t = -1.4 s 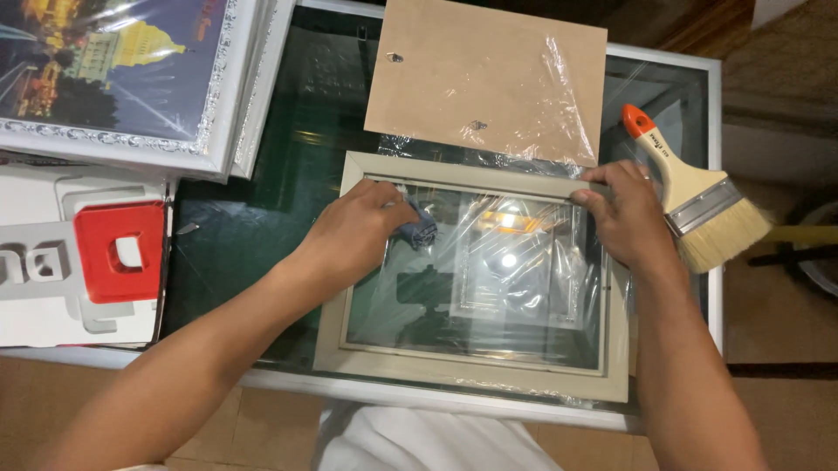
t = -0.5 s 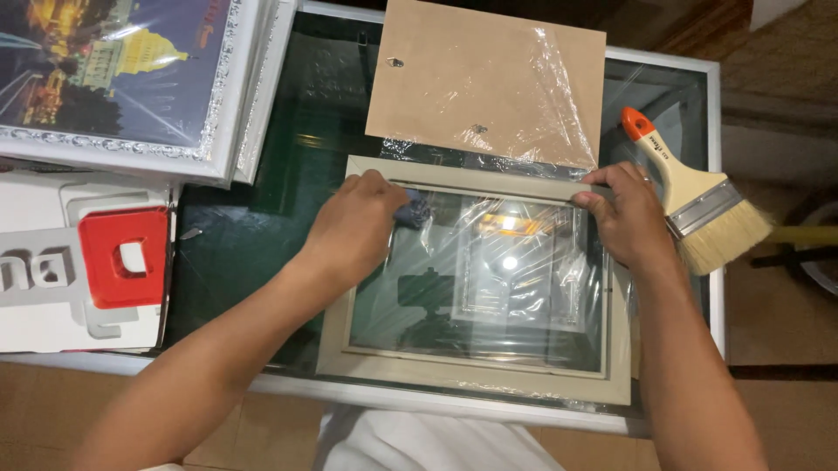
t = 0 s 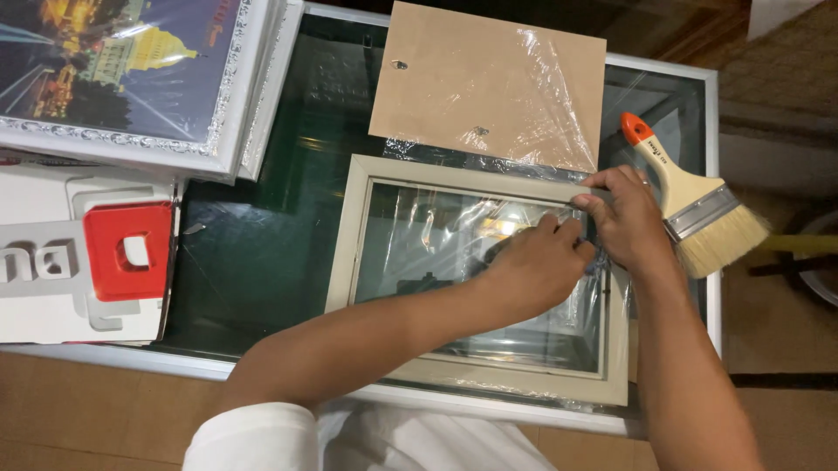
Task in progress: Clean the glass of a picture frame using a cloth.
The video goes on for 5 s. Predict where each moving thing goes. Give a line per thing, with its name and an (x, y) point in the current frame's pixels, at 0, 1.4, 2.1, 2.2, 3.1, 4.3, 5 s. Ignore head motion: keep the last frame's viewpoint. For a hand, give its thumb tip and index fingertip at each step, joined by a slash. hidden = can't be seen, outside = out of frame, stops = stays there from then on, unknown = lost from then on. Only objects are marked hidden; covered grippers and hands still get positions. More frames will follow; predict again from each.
small blue-grey cloth: (591, 254) (486, 341) (560, 306) (588, 304) (554, 263) (421, 211) (380, 197)
left hand: (562, 258)/(573, 251) (474, 323)/(485, 332) (547, 289)/(558, 293) (574, 286)/(578, 291) (547, 235)/(553, 250) (382, 154)/(362, 164) (385, 156)/(366, 165)
right hand: (576, 202)/(584, 190) (575, 201)/(585, 188) (575, 200)/(584, 189) (577, 199)/(583, 187) (577, 200)/(585, 189) (440, 223)/(426, 206) (399, 207)/(392, 191)

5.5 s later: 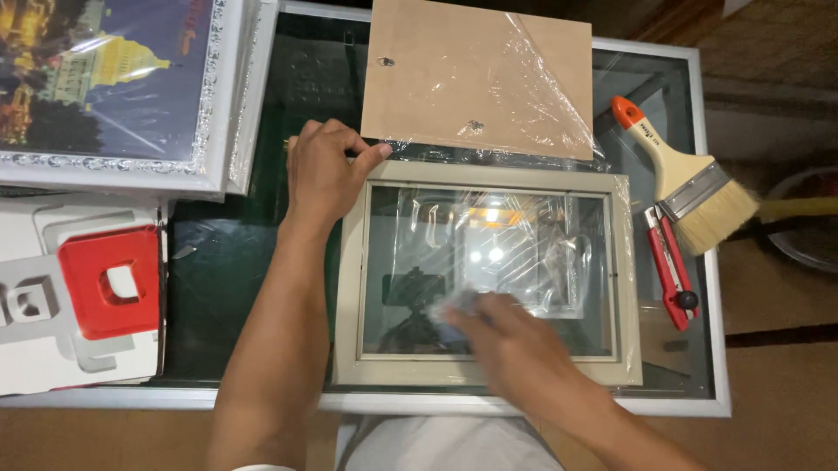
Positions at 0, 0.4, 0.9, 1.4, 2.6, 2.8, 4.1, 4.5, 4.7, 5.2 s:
small blue-grey cloth: (454, 315) (442, 278) (587, 237) (443, 201) (587, 281) (442, 263) (547, 216) (502, 214) (389, 228) (553, 207)
right hand: (473, 338)/(452, 315) (448, 301)/(442, 265) (584, 261)/(597, 240) (459, 216)/(448, 196) (588, 314)/(593, 277) (454, 296)/(453, 254) (555, 245)/(553, 211) (505, 254)/(508, 203) (404, 256)/(383, 224) (556, 228)/(554, 202)

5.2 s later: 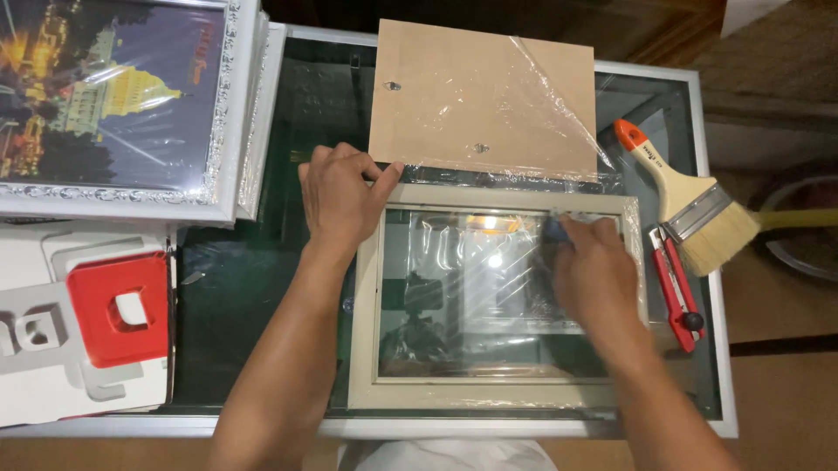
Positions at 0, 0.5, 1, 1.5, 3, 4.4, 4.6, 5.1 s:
small blue-grey cloth: (560, 229) (538, 228) (570, 355) (534, 260) (425, 354) (417, 317) (412, 284) (466, 239)
right hand: (564, 250)/(562, 224) (550, 253)/(533, 223) (603, 395)/(565, 360) (555, 274)/(537, 251) (443, 371)/(417, 365) (439, 349)/(409, 322) (426, 299)/(412, 283) (467, 263)/(466, 230)

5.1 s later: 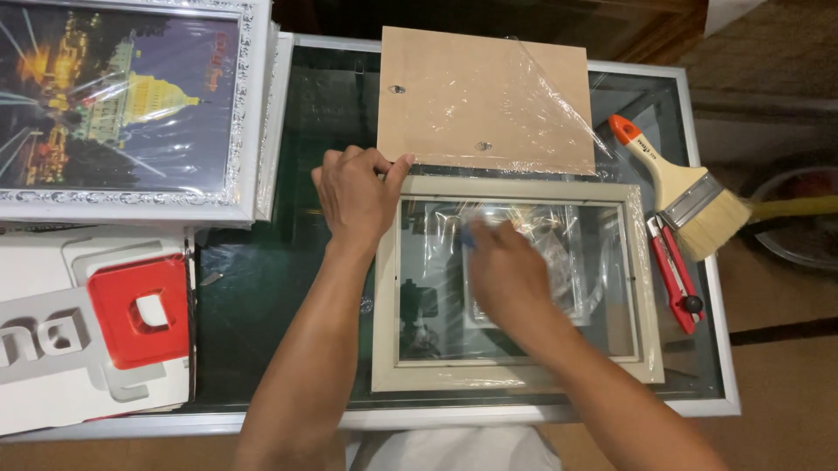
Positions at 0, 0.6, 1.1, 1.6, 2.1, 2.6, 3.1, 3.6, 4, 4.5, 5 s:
small blue-grey cloth: (474, 230) (620, 215) (620, 323) (472, 348) (574, 310) (440, 270) (588, 231) (431, 244) (412, 278) (416, 224) (436, 306)
left hand: (408, 164)/(390, 176) (423, 174)/(389, 186) (419, 170)/(389, 187) (419, 170)/(389, 185) (407, 165)/(389, 180) (411, 178)/(401, 181) (417, 174)/(400, 177) stops
right hand: (476, 253)/(473, 222) (631, 236)/(618, 214) (643, 358)/(625, 311) (495, 363)/(473, 348) (584, 324)/(575, 304) (438, 302)/(434, 268) (590, 255)/(591, 227) (460, 262)/(432, 248) (443, 296)/(409, 282) (435, 231)/(413, 227) (464, 323)/(432, 310)

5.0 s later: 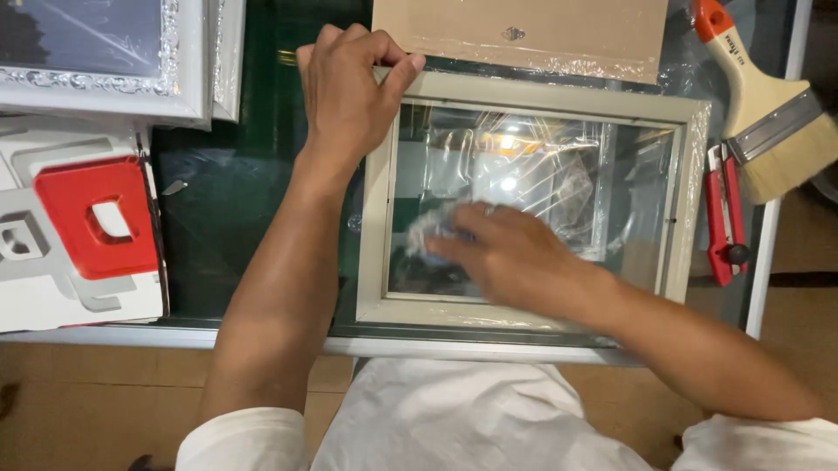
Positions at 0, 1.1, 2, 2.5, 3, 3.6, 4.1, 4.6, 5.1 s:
small blue-grey cloth: (433, 235) (591, 130) (512, 231) (639, 171) (479, 156) (422, 130) (518, 155) (555, 202) (478, 118)
left hand: (418, 60)/(401, 71) (431, 74)/(405, 73) (429, 66)/(406, 66) (433, 72)/(406, 72) (429, 72)/(407, 73) (423, 60)/(406, 74) (422, 64)/(411, 43) (542, 229)/(562, 207) (465, 138)/(461, 113)
right hand: (464, 258)/(429, 240) (621, 150)/(589, 132) (505, 277)/(500, 234) (638, 199)/(644, 171) (491, 189)/(485, 154) (434, 161)/(431, 127) (524, 181)/(518, 141) (650, 160)/(654, 97) (662, 126)/(652, 101)

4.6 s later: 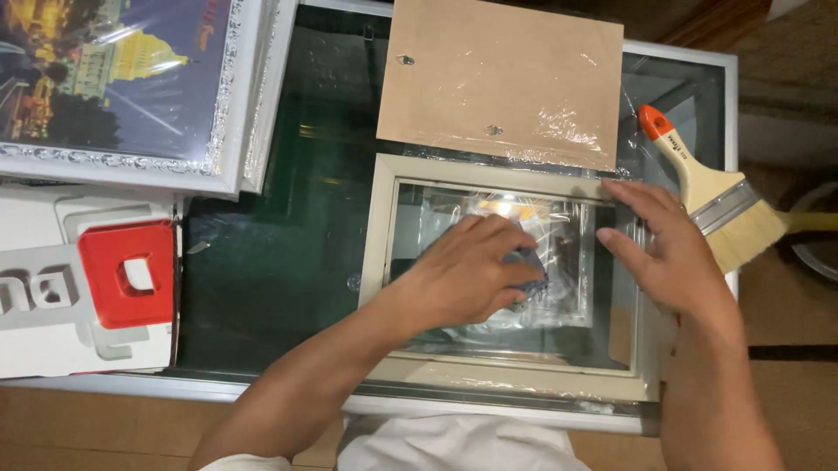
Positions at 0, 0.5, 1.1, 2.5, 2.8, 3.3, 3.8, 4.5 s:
small blue-grey cloth: (526, 272) (460, 200) (629, 220) (619, 320) (542, 306) (537, 278) (513, 219) (442, 213)
left hand: (516, 296)/(532, 277) (450, 215)/(446, 195) (619, 242)/(621, 234) (608, 317)/(612, 307) (527, 322)/(529, 307) (532, 302)/(536, 282) (504, 232)/(504, 214) (432, 225)/(432, 208)
right hand: (606, 239)/(605, 188) (617, 210)/(607, 190) (658, 194)/(619, 178) (666, 190)/(618, 169) (601, 202)/(594, 179) (596, 201)/(586, 178) stops

